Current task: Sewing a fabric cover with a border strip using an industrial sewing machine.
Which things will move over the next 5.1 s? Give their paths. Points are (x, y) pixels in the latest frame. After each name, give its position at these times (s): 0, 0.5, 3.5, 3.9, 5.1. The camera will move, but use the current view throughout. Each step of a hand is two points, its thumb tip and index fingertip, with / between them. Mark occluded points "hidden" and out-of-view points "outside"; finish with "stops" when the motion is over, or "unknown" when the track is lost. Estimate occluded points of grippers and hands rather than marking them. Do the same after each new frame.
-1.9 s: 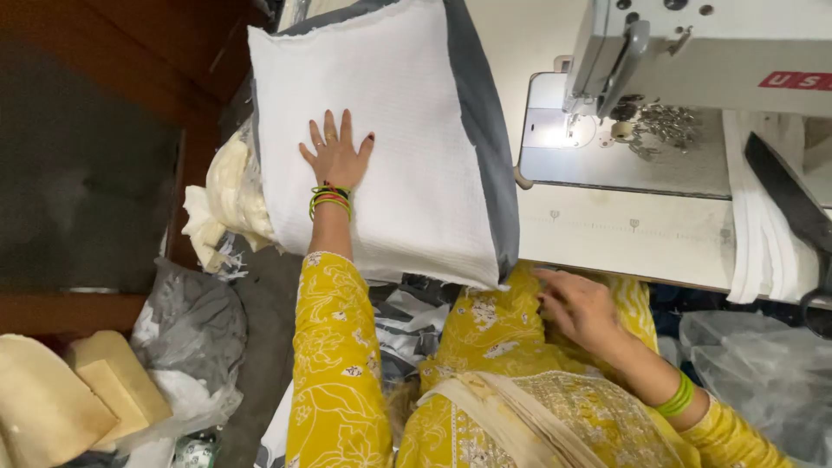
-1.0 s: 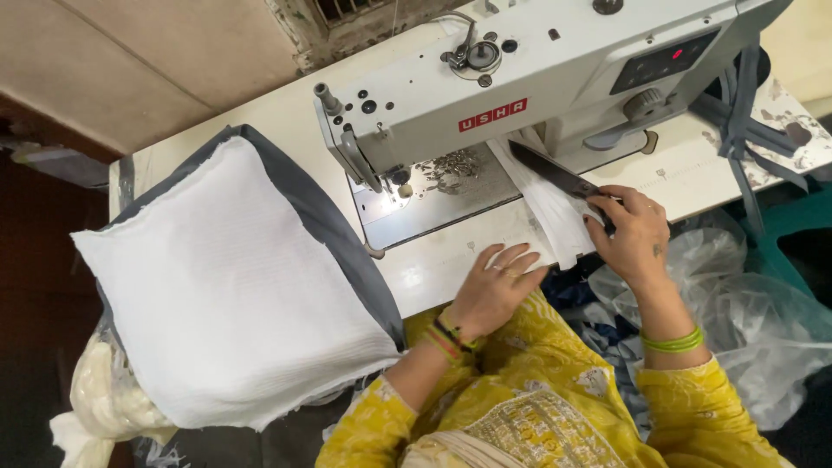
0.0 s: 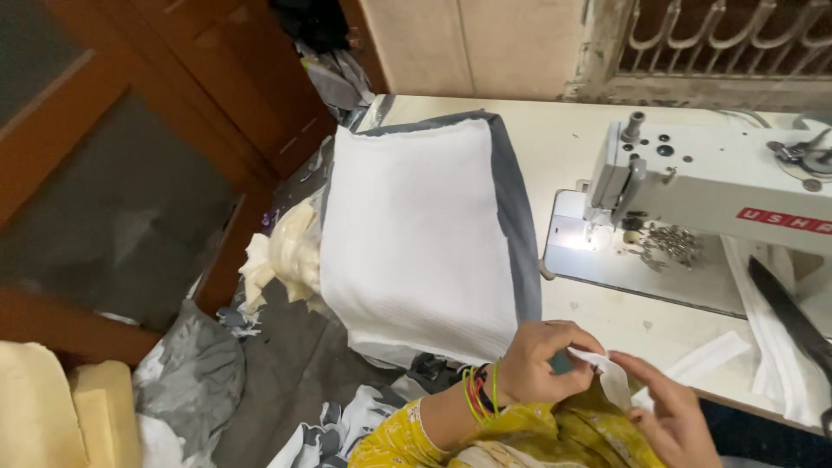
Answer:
white fabric cover with grey border: (426, 241) (426, 241) (290, 277) (169, 340) (496, 310)
white zipper strip: (657, 387) (553, 330) (467, 332) (473, 330) hidden
left hand: (590, 362)/(599, 349) (466, 166)/(463, 157) unknown
right hand: (636, 395)/(626, 351) (553, 325)/(541, 330) (400, 324)/(407, 280) (429, 308)/(425, 297) unknown

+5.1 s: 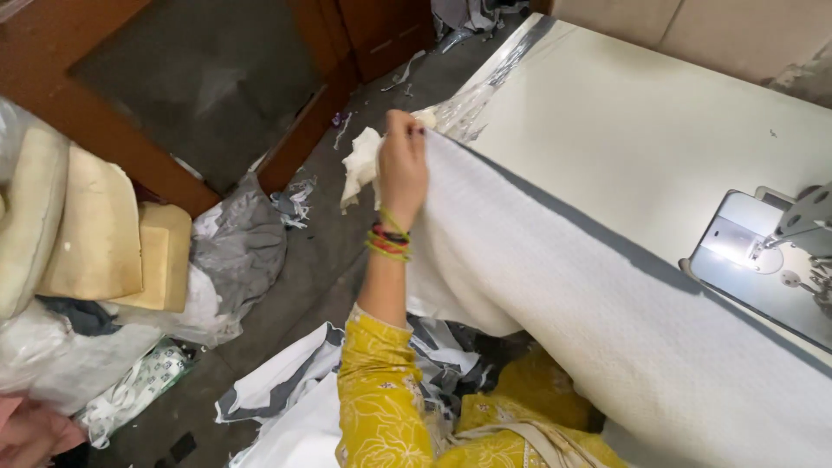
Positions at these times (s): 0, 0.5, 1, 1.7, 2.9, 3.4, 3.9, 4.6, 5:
white fabric cover with grey border: (598, 306) (617, 334) (624, 336) (588, 331) (604, 304) (624, 311) (630, 343) (634, 343) (615, 349)
white zipper strip: hidden outside outside (743, 362) hidden hidden outside (727, 354) (648, 296)
left hand: (417, 131)/(414, 129) (486, 157)/(486, 152) (614, 310)/(623, 270) (675, 339)/(672, 319) (751, 377)/(792, 392) (778, 389)/(807, 409) (725, 376)/(773, 390) (670, 305)/(679, 303) (555, 211)/(551, 208)

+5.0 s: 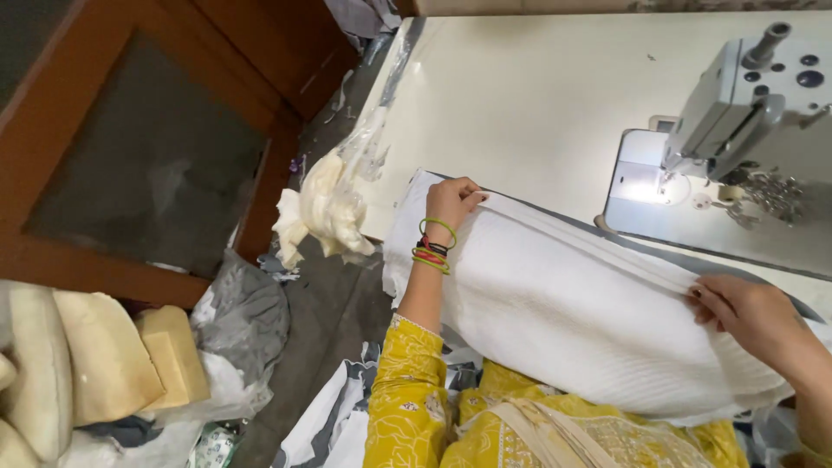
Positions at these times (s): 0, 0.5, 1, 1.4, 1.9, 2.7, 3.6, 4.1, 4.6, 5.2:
white fabric cover with grey border: (578, 306) (570, 305) (572, 293) (569, 295) (584, 298) (586, 304) (553, 335) (470, 370) (307, 218) (467, 184)
white zipper strip: (591, 244) (588, 242) (597, 225) (601, 233) (600, 230) (611, 239) (559, 281) (428, 329) (439, 163) (598, 242)
left hand: (481, 193)/(477, 191) (473, 189)/(468, 189) (471, 189)/(472, 186) (473, 192)/(471, 189) (464, 189)/(465, 187) (468, 195)/(460, 192) (381, 274)/(381, 271) (246, 373)/(238, 371) outside (614, 115)/(615, 114)
right hand: (697, 294)/(698, 297) (694, 290)/(698, 289) (750, 265)/(751, 255) (747, 279)/(752, 271) (749, 287)/(752, 279) (755, 280)/(766, 292) unknown

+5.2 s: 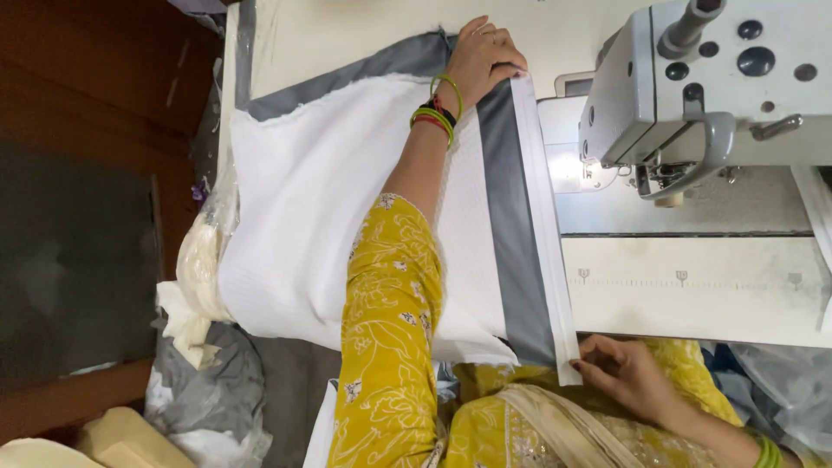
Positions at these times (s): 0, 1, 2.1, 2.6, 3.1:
white fabric cover with grey border: (383, 208) (383, 229) (417, 269) stops
white zipper strip: (546, 227) (548, 249) (574, 292) stops
left hand: (518, 70)/(519, 70) (542, 157)/(528, 99) (590, 271)/(585, 206) stops
right hand: (577, 368)/(578, 369) (569, 365)/(567, 358) (582, 177)/(583, 170) stops

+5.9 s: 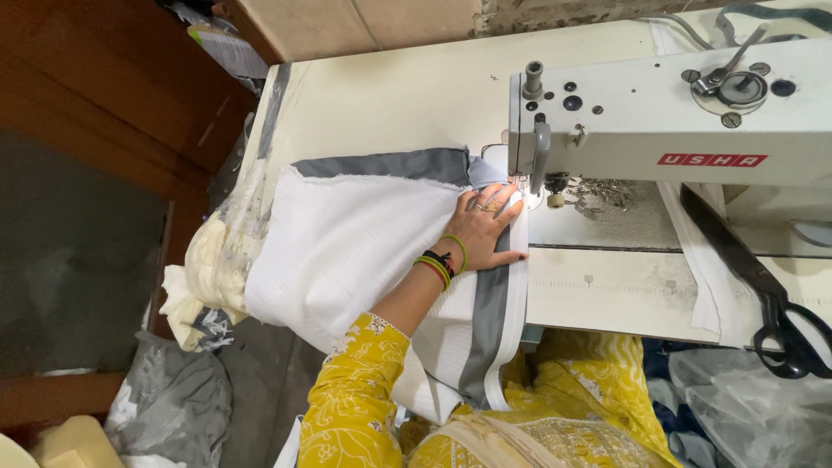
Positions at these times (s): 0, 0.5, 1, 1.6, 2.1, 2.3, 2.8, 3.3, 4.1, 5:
white fabric cover with grey border: (387, 260) (383, 261) (388, 260) (392, 263) (392, 263) (393, 261) (394, 249) (400, 255) (407, 253) (414, 255)
white zipper strip: (517, 296) (517, 294) (518, 293) (522, 297) (520, 296) (523, 294) (525, 282) (527, 273) stops
left hand: (523, 257)/(518, 204) (521, 258)/(516, 203) (525, 258)/(520, 204) (527, 265)/(520, 215) (529, 270)/(519, 216) (530, 266)/(522, 212) (530, 240)/(519, 186) (517, 224)/(508, 180) (407, 235)/(384, 200) (511, 286)/(515, 263)

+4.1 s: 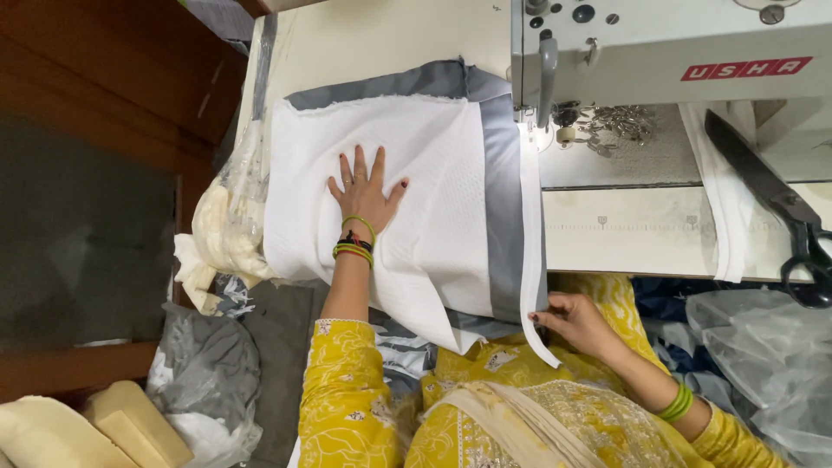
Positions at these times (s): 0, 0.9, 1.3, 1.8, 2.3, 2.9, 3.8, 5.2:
white fabric cover with grey border: (406, 202) (411, 199) (406, 201) (405, 203) (401, 205) (392, 185) (389, 175) (399, 165)
white zipper strip: (530, 221) (534, 220) (531, 232) (536, 229) (538, 222) (529, 178) (527, 150) (527, 150)
left hand: (405, 183)/(380, 149) (510, 227)/(514, 202) (527, 243)/(535, 217) (537, 263)/(540, 224) (524, 274)/(542, 226) (520, 221)/(530, 177) (441, 178)/(408, 133) (482, 290)/(479, 275)
right hand: (535, 317)/(529, 313) (533, 319)/(528, 324) (539, 328)/(537, 333) (548, 327)/(544, 331) (591, 287)/(589, 274) (626, 236)/(629, 224) (563, 305)/(557, 292) (549, 302)/(533, 284)

